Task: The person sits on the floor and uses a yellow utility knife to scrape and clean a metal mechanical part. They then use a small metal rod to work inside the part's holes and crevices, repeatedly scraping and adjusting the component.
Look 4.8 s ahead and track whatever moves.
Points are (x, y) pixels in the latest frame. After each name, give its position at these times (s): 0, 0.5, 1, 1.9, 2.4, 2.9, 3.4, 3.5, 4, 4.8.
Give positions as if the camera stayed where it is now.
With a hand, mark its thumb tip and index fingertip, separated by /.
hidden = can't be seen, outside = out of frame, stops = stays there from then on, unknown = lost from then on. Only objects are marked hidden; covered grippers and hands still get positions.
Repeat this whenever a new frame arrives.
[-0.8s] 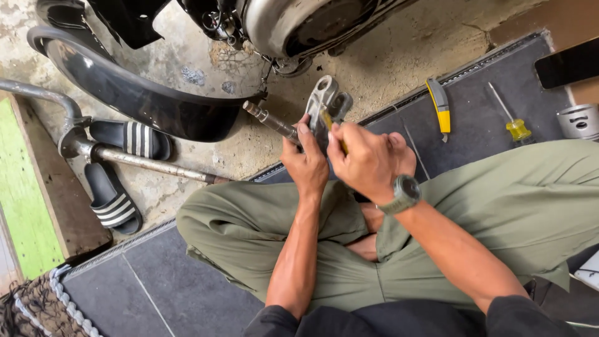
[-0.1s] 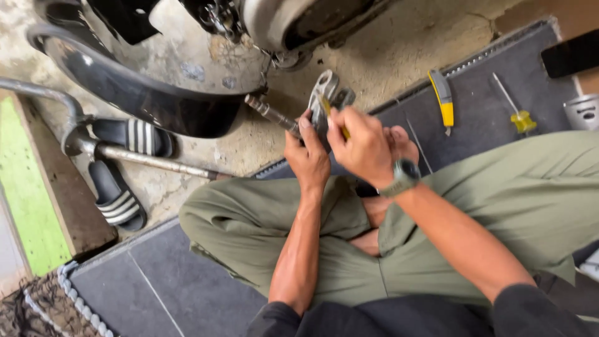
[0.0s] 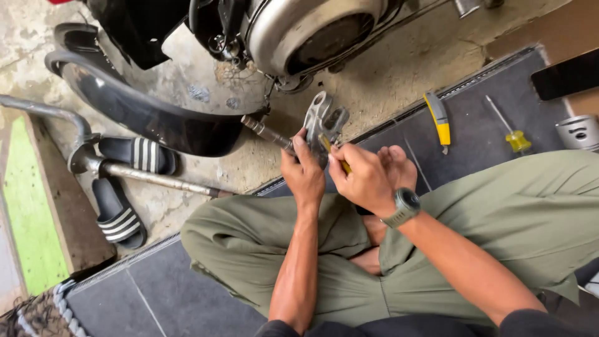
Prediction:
grey metal forked link with axle shaft: (316, 133) (319, 134) (321, 132) (333, 147) (329, 145) (333, 143) (326, 139) (327, 138) (342, 141) (347, 140)
small yellow-handled wire brush: (339, 159) (343, 153) (345, 152) (417, 115) (387, 128) (365, 138) (406, 115) (402, 122) (384, 126) (389, 128)
left hand: (298, 142)/(304, 131) (303, 142)/(309, 132) (303, 141)/(309, 131) (297, 144)/(321, 135) (305, 143)/(323, 134) (316, 148)/(321, 138) (312, 150)/(302, 133) (318, 150)/(299, 139) (313, 162)/(322, 149) (336, 158)/(319, 129)
right hand: (332, 156)/(339, 165) (335, 147)/(342, 156) (337, 147)/(343, 157) (420, 99)/(423, 98) (370, 120)/(370, 118) (351, 131)/(356, 136) (393, 101)/(395, 103) (390, 108)/(394, 107) (359, 120)/(378, 114) (365, 112)/(385, 116)

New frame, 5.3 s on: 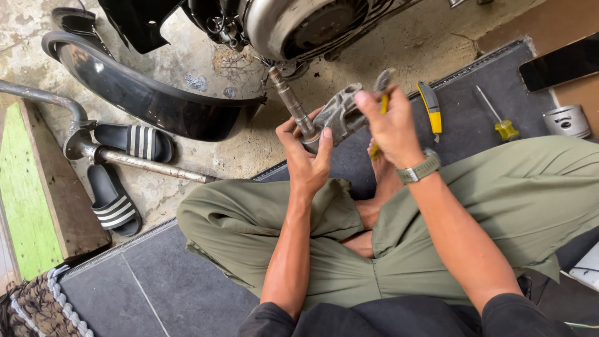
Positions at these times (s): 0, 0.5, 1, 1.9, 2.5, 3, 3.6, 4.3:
grey metal forked link with axle shaft: (333, 120) (337, 137) (345, 130) (331, 118) (334, 121) (341, 123) (339, 120) (336, 128)
small yellow-handled wire brush: (383, 109) (364, 114) (377, 107) (386, 111) (387, 102) (383, 101) (379, 103) (398, 95)
left hand: (328, 132)/(304, 116) (341, 132)/(314, 123) (344, 130)/(319, 122) (336, 134)/(312, 129) (333, 143)/(309, 143) (347, 144)/(333, 109) (341, 142)/(327, 109) (330, 139)/(325, 111)
right hand: (360, 93)/(374, 98) (343, 123)/(345, 118) (357, 108)/(359, 107) (374, 106)/(371, 100) (381, 92)/(389, 86) (370, 101)/(380, 88) (375, 99)/(380, 92) (398, 85)/(403, 79)

